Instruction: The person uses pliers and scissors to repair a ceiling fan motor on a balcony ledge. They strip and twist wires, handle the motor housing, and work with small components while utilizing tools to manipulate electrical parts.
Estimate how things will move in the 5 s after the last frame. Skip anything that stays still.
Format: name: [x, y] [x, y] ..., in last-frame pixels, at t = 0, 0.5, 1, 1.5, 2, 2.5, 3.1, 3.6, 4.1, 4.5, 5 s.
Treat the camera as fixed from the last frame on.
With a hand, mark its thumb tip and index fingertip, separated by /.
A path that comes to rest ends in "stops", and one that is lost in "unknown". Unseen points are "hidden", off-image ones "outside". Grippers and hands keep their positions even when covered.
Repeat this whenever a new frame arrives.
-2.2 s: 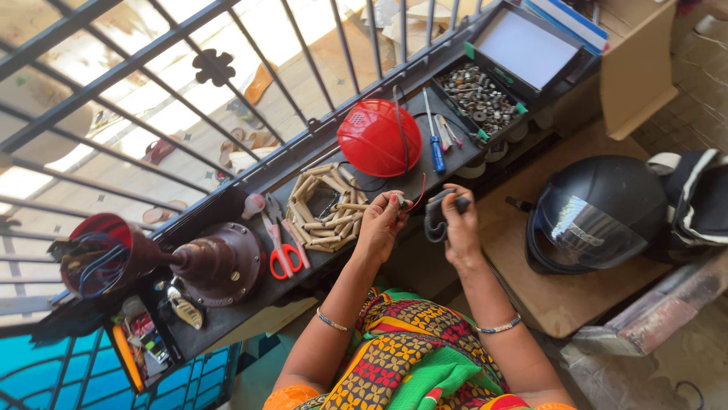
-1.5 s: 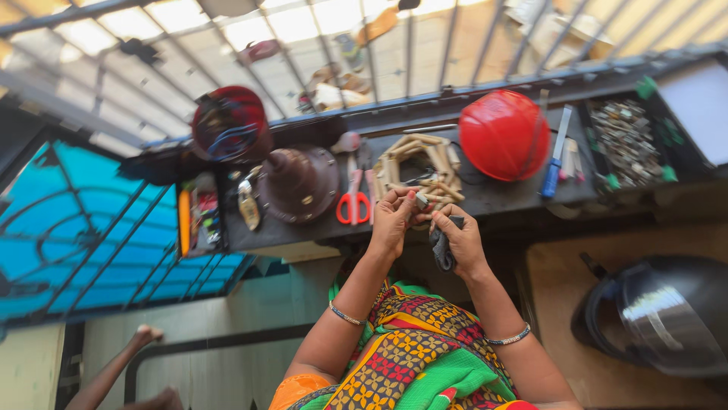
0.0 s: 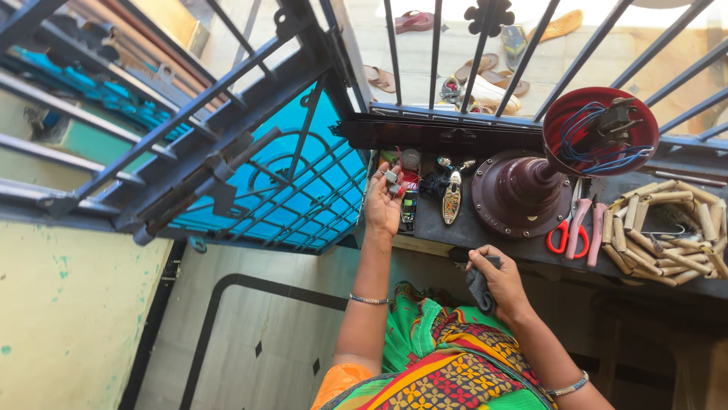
dark grey cloth: [480, 285] [474, 285] [498, 281] [582, 299] [704, 340] outside [720, 336] [685, 321] [608, 312] [533, 291] [486, 281]
key ring with brown fob: [696, 228] [696, 228] [696, 228] [696, 228] [696, 228] [690, 230] outside [667, 261] [580, 268] [506, 257] [375, 190]
left hand: [383, 180]/[385, 167] [398, 172]/[397, 158] [405, 176]/[408, 171] [546, 231]/[554, 236] [669, 257]/[676, 253] [675, 218]/[683, 212] [717, 207]/outside [650, 241]/[661, 236] [574, 251]/[574, 249] [506, 254]/[498, 240] [381, 190]/[369, 179]
right hand: [473, 252]/[472, 261] [469, 253]/[469, 262] [497, 245]/[494, 255] [594, 264]/[587, 271] [726, 307]/[717, 316] outside outside/[725, 295] [705, 283]/[678, 263] [606, 275]/[608, 270] [527, 261]/[532, 260] [490, 249]/[483, 250]

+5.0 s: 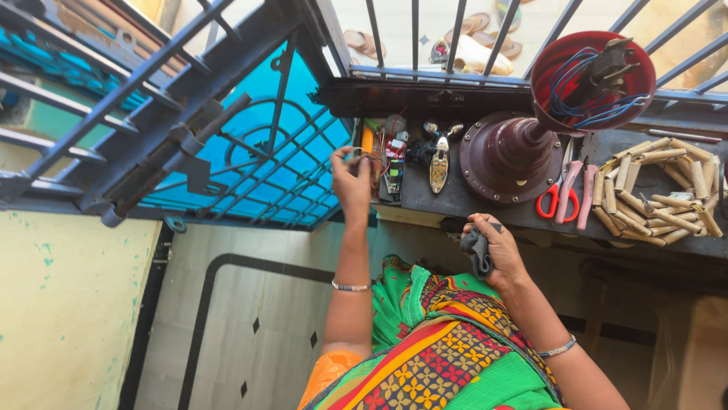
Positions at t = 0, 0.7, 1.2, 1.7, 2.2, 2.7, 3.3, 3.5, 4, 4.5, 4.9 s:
dark grey cloth: [477, 248] [483, 228] [486, 226] [529, 234] [622, 264] [646, 271] [690, 299] [689, 304] [723, 295] outside outside
key ring with brown fob: [362, 162] [370, 137] hidden hidden hidden hidden hidden hidden hidden hidden hidden
left hand: [368, 161]/[354, 151] [374, 143]/[368, 126] [391, 152]/[375, 130] [454, 158]/[462, 150] [580, 229]/[589, 208] [642, 208]/[651, 197] [652, 176]/[649, 179] [652, 175]/[648, 178] [687, 173]/[680, 170] [662, 137]/[651, 128] [709, 138]/[698, 134]
right hand: [480, 216]/[474, 218] [489, 195]/[483, 199] [492, 194]/[486, 197] [540, 200]/[533, 205] [645, 235]/[635, 237] [669, 242]/[656, 244] [713, 268]/[695, 268] [702, 279]/[698, 273] outside outside outside

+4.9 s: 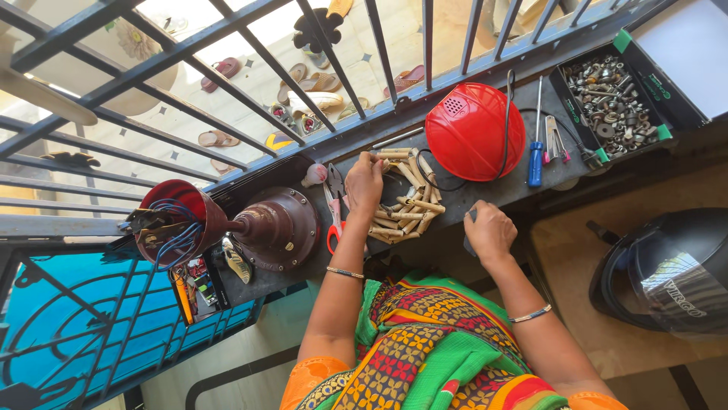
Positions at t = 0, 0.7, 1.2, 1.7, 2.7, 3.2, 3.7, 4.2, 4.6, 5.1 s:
dark grey cloth: [470, 233] [426, 101] [411, 98] [413, 101] [277, 310] [235, 329] [201, 307] [210, 317] [248, 310] [346, 275]
thin silver rod: [397, 138] [397, 138] [397, 138] [392, 137] [271, 298] [222, 311] [189, 288] [188, 282] stops
left hand: [381, 160]/[374, 159] [373, 146]/[367, 147] [357, 154]/[364, 157] [341, 181]/[358, 173] [238, 308]/[253, 302] [161, 314]/[170, 311] [164, 297]/[160, 294] [149, 312]/[147, 305] [221, 318]/[215, 300] [335, 273]/[327, 252]
right hand: [466, 215]/[474, 212] [416, 69]/[416, 61] [413, 119]/[409, 120] [404, 128]/[403, 127] [275, 311]/[273, 301] [208, 324]/[214, 313] [178, 298]/[185, 290] [188, 303]/[193, 300] [233, 280]/[235, 284] [344, 259]/[342, 255]

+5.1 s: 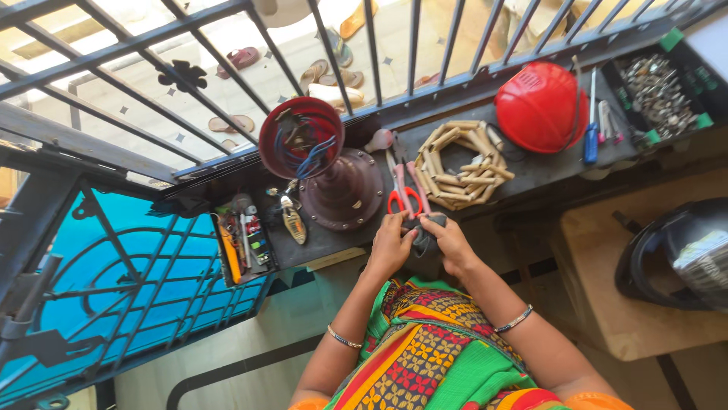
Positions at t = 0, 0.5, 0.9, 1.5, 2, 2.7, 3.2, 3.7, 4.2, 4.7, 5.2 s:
dark grey cloth: [423, 236] [469, 223] [492, 218] [486, 218] [433, 226] [483, 227] [608, 194] [548, 171] [465, 191] stops
orange-handled scissors: [400, 192] [400, 192] [400, 192] [400, 192] [400, 192] [400, 192] [400, 192] [400, 192] [400, 192] [422, 190] [424, 192]
left hand: [414, 233]/[406, 212] [444, 178]/[448, 170] [448, 162]/[446, 165] [444, 149]/[444, 149] [417, 203]/[418, 202] [481, 203]/[488, 196] [500, 187]/[504, 180] [448, 191]/[449, 183] [422, 222]/[419, 214] [426, 216]/[432, 197] [420, 204]/[417, 194]
right hand: [422, 220]/[418, 218] [470, 207]/[463, 209] [491, 199]/[482, 200] [482, 197]/[471, 198] [427, 204]/[427, 201] [486, 207]/[488, 206] [633, 176]/[632, 177] [556, 150]/[561, 149] [466, 196]/[453, 182] stops

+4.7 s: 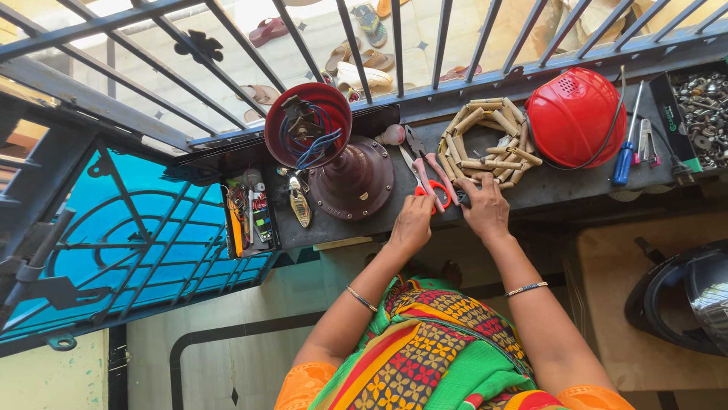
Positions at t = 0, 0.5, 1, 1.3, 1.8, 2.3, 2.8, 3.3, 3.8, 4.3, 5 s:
dark grey cloth: [464, 196] [465, 197] [463, 199] [462, 215] [444, 246] [492, 215] [468, 214] [471, 210] [505, 193] [426, 208] [400, 227]
orange-handled scissors: [425, 188] [428, 190] [416, 217] [411, 219] [422, 219] [432, 226] [462, 206] [451, 231] [407, 235] [349, 248] [277, 193]
left hand: [423, 216]/[431, 198] [419, 203]/[417, 192] [403, 225]/[398, 217] [399, 234]/[393, 221] [407, 220]/[417, 216] [437, 224]/[446, 215] [454, 246]/[444, 201] [454, 252]/[442, 202] [409, 263]/[385, 211] [342, 277]/[320, 231] [285, 206]/[264, 194]
right hand: [462, 205]/[457, 182] [464, 207]/[458, 182] [464, 207]/[458, 183] [456, 217]/[458, 201] [435, 233]/[434, 225] [495, 200]/[498, 193] [453, 209]/[445, 206] [466, 200]/[456, 204] [511, 175]/[496, 180] [423, 186]/[422, 176] [395, 216]/[392, 219]

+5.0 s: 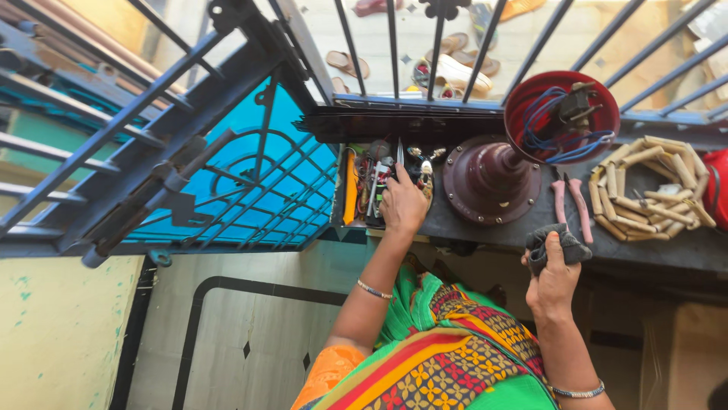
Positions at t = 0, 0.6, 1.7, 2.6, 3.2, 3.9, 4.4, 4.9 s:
dark grey cloth: [555, 246] [590, 256] [713, 253] [641, 278] [618, 276] [516, 266] [419, 233] [422, 219]
orange-handled scissors: [402, 171] [404, 188] stops
pink light bulb: hidden hidden [623, 206] hidden hidden hidden hidden [410, 214]
left hand: [415, 187]/[396, 169] [488, 229]/[492, 219] [610, 202]/[595, 183] [573, 248]/[596, 254] [558, 245]/[575, 245] [493, 237]/[513, 249] [430, 227]/[440, 243] [397, 210]/[419, 207]
right hand: [553, 233]/[546, 234] [589, 241]/[581, 242] [701, 249]/[694, 241] [630, 285]/[635, 272] [605, 295]/[615, 280] [501, 267]/[510, 258] [416, 254]/[418, 244] [401, 230]/[414, 197]

